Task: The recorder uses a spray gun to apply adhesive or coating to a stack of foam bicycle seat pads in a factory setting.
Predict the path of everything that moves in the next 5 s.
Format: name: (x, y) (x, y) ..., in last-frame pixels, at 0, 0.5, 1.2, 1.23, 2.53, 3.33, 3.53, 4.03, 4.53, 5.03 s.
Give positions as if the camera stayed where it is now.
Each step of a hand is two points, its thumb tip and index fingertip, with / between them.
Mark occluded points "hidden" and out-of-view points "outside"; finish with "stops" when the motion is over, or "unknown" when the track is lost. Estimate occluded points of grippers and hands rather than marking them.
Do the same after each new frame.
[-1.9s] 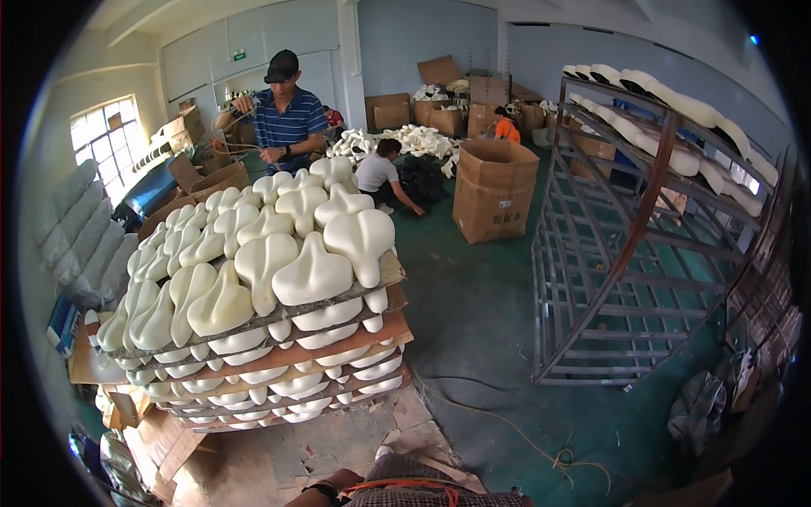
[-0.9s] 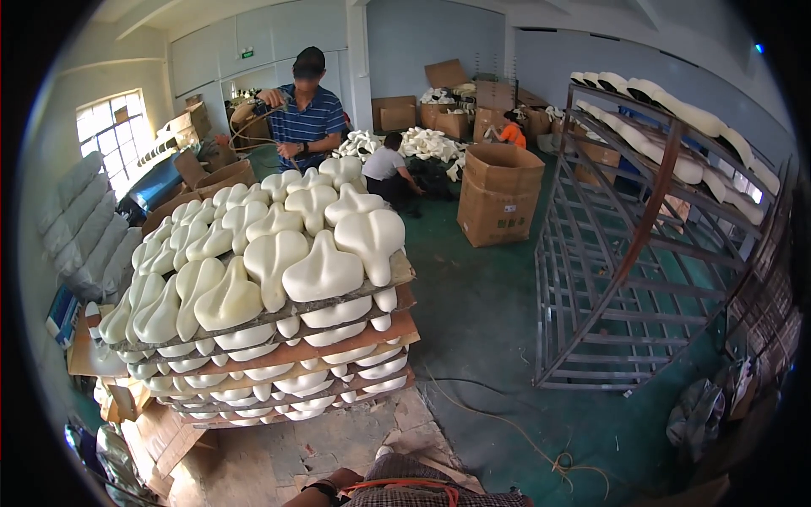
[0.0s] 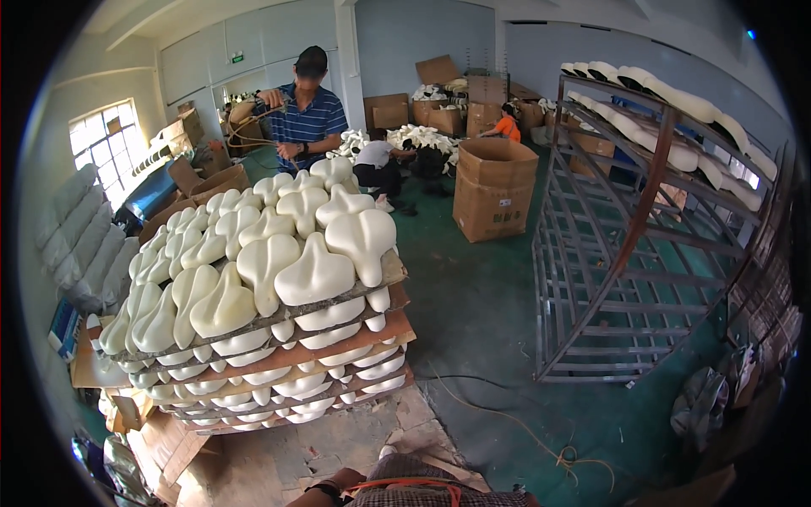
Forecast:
board of white foam seat pads: (260, 247) (260, 247) (260, 247) (260, 247) (260, 247) (260, 247) (260, 247) (260, 247) (260, 247) (226, 252)
metal spray gun: hidden hidden hidden hidden hidden hidden hidden hidden (488, 439) (458, 413)
orange and yellow hoses: (399, 480) (400, 479) (405, 478) (406, 478) (402, 479) (400, 481) (402, 478) (390, 440) (384, 422) (371, 415)
left hand: (361, 487)/(362, 483) (363, 486)/(363, 482) (368, 485)/(369, 480) (368, 485)/(369, 479) (365, 487)/(368, 480) (364, 487)/(365, 482) (364, 485)/(366, 480) (305, 406)/(309, 407) (199, 366)/(206, 362) (186, 356)/(199, 361)
right hand: (508, 504)/(510, 501) (508, 501)/(511, 489) (513, 500)/(512, 497) (513, 501)/(513, 499) (510, 505)/(510, 502) (515, 496)/(521, 491) (515, 502)/(517, 496) (509, 493)/(507, 481) (484, 450)/(485, 437) (452, 419)/(448, 411)

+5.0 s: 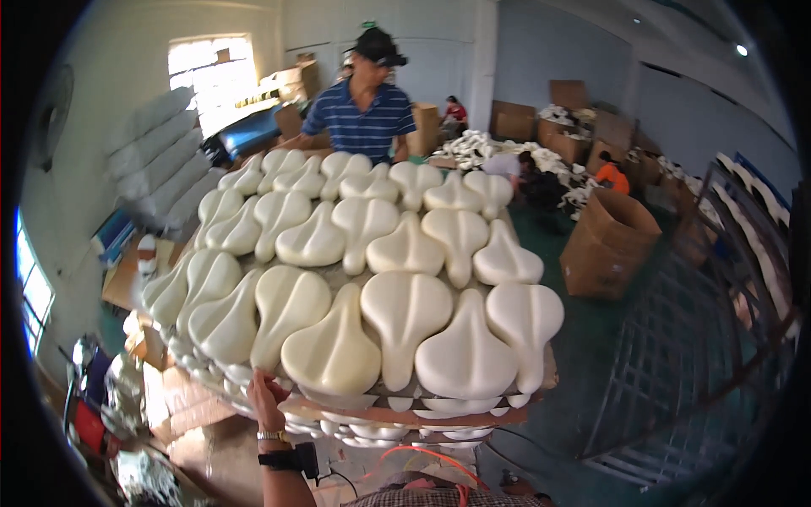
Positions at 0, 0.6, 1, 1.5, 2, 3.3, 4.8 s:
board of white foam seat pads: (352, 260) (406, 238) (421, 250) (416, 249) (500, 235) hidden hidden
metal spray gun: (511, 482) (498, 488) (480, 502) (446, 503) outside (104, 307) (80, 262)
orange and yellow hoses: (428, 452) (433, 456) (406, 456) (382, 453) (410, 471) (158, 428) (138, 362)
left hand: (261, 368)/(276, 375) (287, 329)/(295, 327) (298, 312)/(307, 309) (291, 330)/(298, 330) (454, 378)/(459, 368) (207, 479)/(218, 474) (187, 403)/(195, 393)
right hand: (502, 486)/(502, 476) (487, 491)/(492, 488) outside (438, 505)/(444, 503) outside (98, 318)/(100, 290) (76, 269)/(88, 265)

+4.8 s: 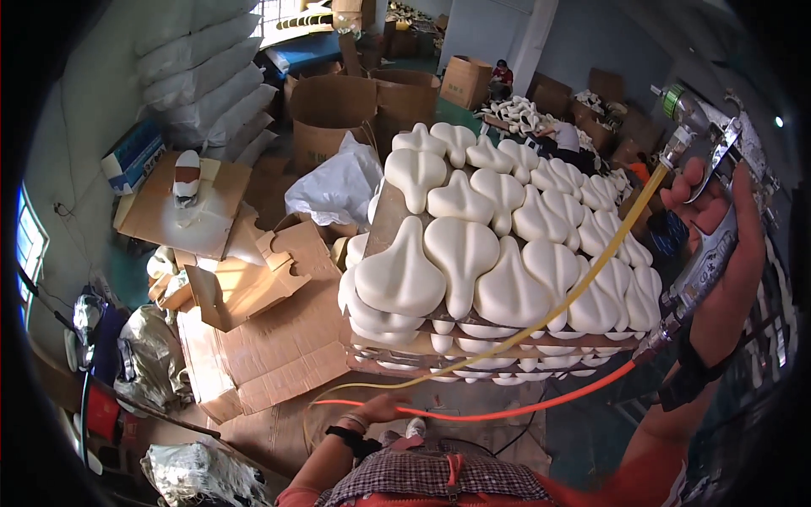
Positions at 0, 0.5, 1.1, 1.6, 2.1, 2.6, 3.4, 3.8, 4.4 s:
metal spray gun: (725, 158) (560, 225) (578, 195) (590, 209) (620, 233) (602, 312) (640, 375) (646, 384) (663, 356)
orange and yellow hoses: (488, 399) (503, 418) (513, 380) (523, 400) (516, 413) (509, 444) (437, 493) (474, 492) (514, 477)
left hand: (413, 417)/(413, 395) (485, 408)/(493, 380) (489, 381)/(485, 365) (497, 388)/(500, 356) (510, 394)/(511, 359) (504, 433)/(516, 411) (325, 482)/(310, 484) (367, 482)/(353, 477) (419, 482)/(401, 473)
right hand: (744, 184)/(696, 169) (547, 248)/(542, 225) (571, 205)/(568, 202) (577, 229)/(571, 211) (607, 253)/(602, 250) (592, 343)/(587, 312) (620, 416)/(620, 367) (637, 423)/(627, 373) (658, 385)/(648, 338)

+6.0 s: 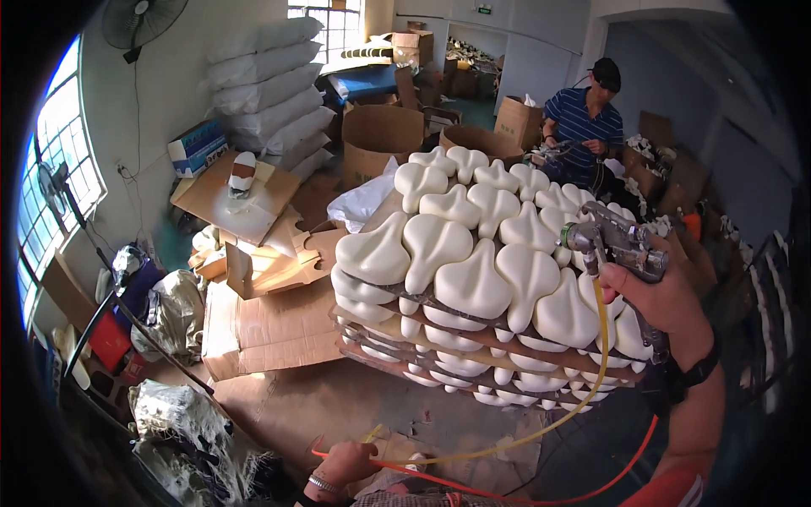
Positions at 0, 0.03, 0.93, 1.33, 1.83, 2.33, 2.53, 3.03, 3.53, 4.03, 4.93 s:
metal spray gun: (618, 243) (618, 239) (644, 331) (645, 324) (653, 306) (669, 247) (661, 242) (663, 253) (668, 315) (692, 363) (698, 355)
orange and yellow hoses: (463, 475) (461, 480) outside (476, 506) (502, 489) (528, 459) (538, 441) (552, 445) (540, 487) outside (588, 487)
left hand: (384, 465)/(374, 456) (384, 467)/(373, 457) (371, 492)/(363, 479) (391, 481)/(382, 470) (406, 475)/(396, 464) (437, 463)/(424, 458) (446, 454)/(433, 449) (454, 459)/(438, 453) (437, 488)/(424, 480) outside/(410, 503) (476, 491)/(462, 482)
right hand: (604, 270)/(600, 235) (606, 270)/(601, 235) (620, 378)/(628, 319) (631, 360)/(631, 303) (641, 348)/(633, 298) (659, 272)/(655, 243) (657, 262)/(651, 235) (658, 266)/(655, 237) (662, 341)/(660, 301) (678, 398)/(680, 356) (690, 385)/(689, 343)

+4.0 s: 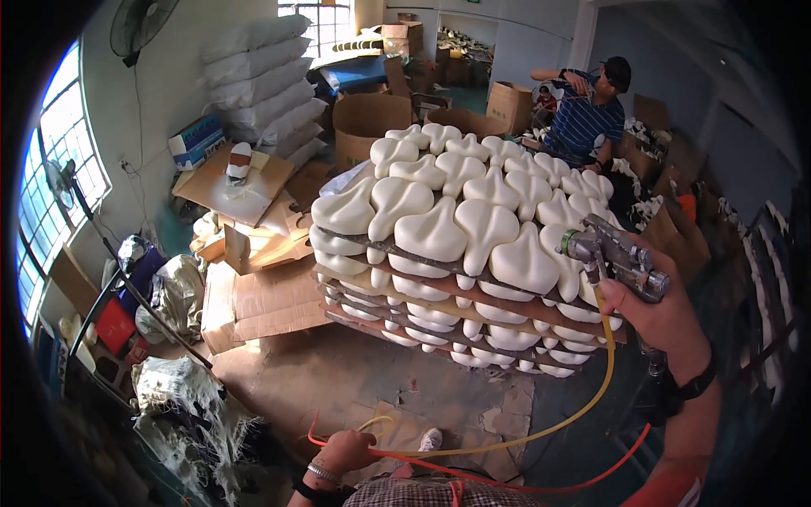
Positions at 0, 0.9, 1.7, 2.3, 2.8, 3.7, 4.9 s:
metal spray gun: (617, 257) (633, 258) (643, 207) (665, 249) (659, 308) (668, 269) (677, 243)
orange and yellow hoses: (463, 464) (540, 427) (559, 405) (546, 437) (525, 461) (570, 419) (577, 427)
left hand: (383, 456)/(372, 445) (437, 436)/(424, 426) (452, 435)/(439, 428) (441, 445)/(425, 437) (422, 459)/(410, 448) (461, 432)/(447, 421) (464, 449)/(449, 441)
right hand: (605, 295)/(603, 253) (629, 291)/(618, 245) (638, 226)/(634, 202) (658, 277)/(654, 243) (649, 334)/(648, 291) (664, 293)/(658, 256) (672, 262)/(670, 237)

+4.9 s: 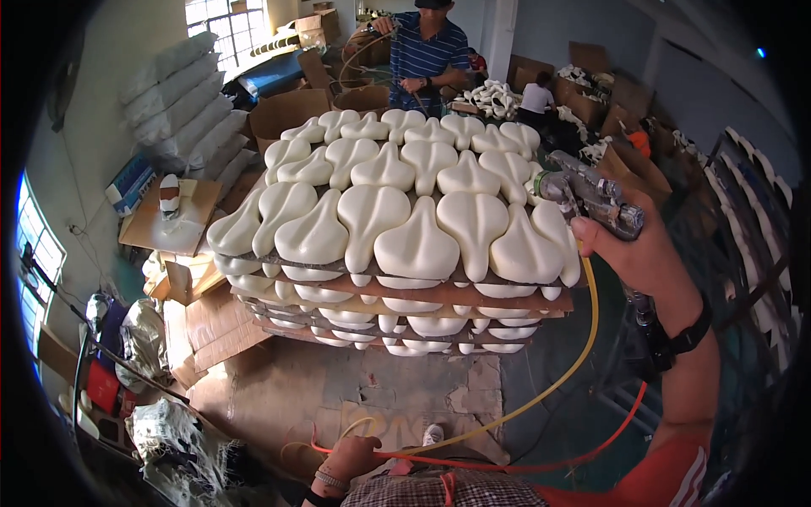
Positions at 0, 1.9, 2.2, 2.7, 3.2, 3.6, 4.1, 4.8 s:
metal spray gun: (588, 196) (668, 223) (664, 230) (674, 243) (680, 317) (683, 340) (684, 326) (686, 219)
orange and yellow hoses: (482, 449) (557, 448) (558, 440) (548, 451) (533, 483) (530, 492) (543, 477) (579, 420)
left hand: (391, 457)/(377, 448) (446, 462)/(430, 452) (442, 459)/(430, 450) (437, 462)/(426, 451) (429, 471)/(418, 460) (425, 475)/(416, 462) (439, 468)/(428, 456) (467, 444)/(456, 435)
right hand: (580, 228)/(576, 189) (663, 244)/(655, 211) (659, 250)/(651, 216) (667, 260)/(659, 226) (671, 346)/(667, 304) (670, 371)/(670, 325) (674, 358)/(671, 312) (679, 240)/(675, 212)

